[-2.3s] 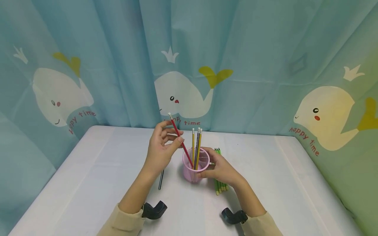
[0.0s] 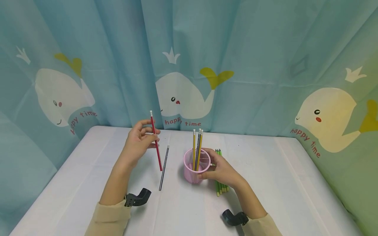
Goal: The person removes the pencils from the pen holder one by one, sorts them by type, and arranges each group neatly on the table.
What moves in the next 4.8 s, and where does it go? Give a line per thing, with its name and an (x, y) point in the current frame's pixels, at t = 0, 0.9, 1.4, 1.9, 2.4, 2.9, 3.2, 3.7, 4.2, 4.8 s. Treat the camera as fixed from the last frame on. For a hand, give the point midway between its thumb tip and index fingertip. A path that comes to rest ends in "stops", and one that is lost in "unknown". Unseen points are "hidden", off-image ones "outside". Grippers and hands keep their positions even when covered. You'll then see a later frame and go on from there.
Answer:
red striped pencil: (156, 141) (157, 149) (157, 153) (157, 158) (157, 161) (158, 163) (158, 164) (159, 167) (161, 170) (161, 170)
left hand: (154, 128) (157, 136) (159, 140) (160, 144) (161, 148) (160, 151) (160, 152) (161, 156) (160, 154) (169, 141)

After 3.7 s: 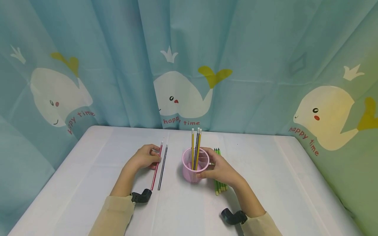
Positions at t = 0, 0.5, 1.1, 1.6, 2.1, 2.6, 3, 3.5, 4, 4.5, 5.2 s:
yellow striped pencil: (193, 150) (193, 150) (193, 150) (193, 150) (193, 150) (193, 150) (193, 150) (193, 150) (190, 148) (188, 146) (185, 142)
left hand: (160, 155) (159, 154) (168, 141) (176, 137) (183, 143) (186, 147) (190, 150) (192, 151) (190, 148) (189, 144) (185, 140)

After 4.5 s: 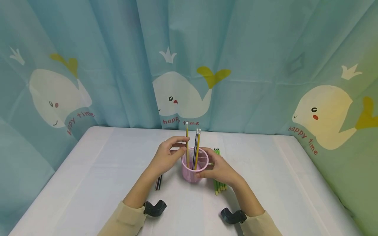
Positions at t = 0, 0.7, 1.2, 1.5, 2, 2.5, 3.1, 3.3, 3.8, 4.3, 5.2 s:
yellow striped pencil: (187, 146) (184, 142) (182, 140) (181, 139) (176, 137) (170, 136) (164, 138) (162, 139) (157, 145) (156, 148) (154, 157)
left hand: (188, 144) (185, 140) (182, 138) (180, 136) (174, 133) (170, 132) (164, 131) (161, 130) (159, 132) (158, 135) (158, 142)

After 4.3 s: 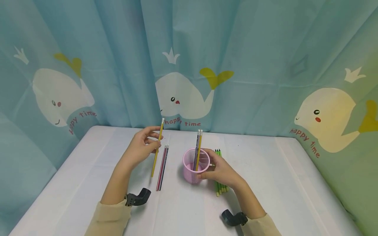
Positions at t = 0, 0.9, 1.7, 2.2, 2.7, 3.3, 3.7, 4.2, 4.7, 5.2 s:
yellow striped pencil: (158, 148) (156, 158) (155, 162) (155, 163) (156, 165) (159, 170) stops
left hand: (160, 136) (159, 143) (158, 149) (158, 153) (159, 155) (159, 152) (163, 148) (173, 145) (183, 144) (191, 149)

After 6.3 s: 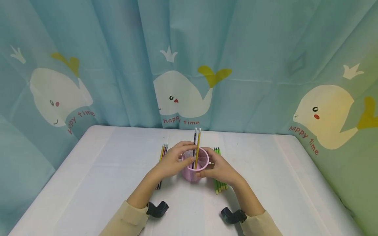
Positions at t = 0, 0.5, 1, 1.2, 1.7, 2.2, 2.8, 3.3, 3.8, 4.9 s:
dark blue patterned pencil: (194, 149) (191, 147) (190, 145) (188, 144) (186, 140) (181, 139) (177, 138) (175, 139) (169, 137) (160, 140)
left hand: (196, 154) (194, 151) (192, 148) (191, 146) (187, 140) (181, 137) (175, 135) (172, 127) (166, 125) (158, 128)

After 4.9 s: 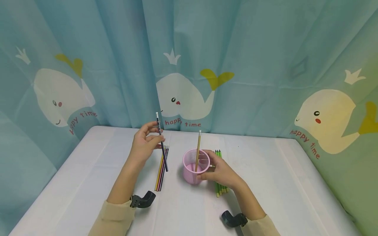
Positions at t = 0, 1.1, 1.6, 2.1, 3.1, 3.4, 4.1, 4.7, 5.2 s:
dark blue patterned pencil: (162, 142) (160, 150) (159, 154) (157, 160) (159, 167) stops
left hand: (160, 130) (161, 139) (160, 141) (159, 147) (158, 153) (158, 148) (163, 137) (170, 136) (185, 145)

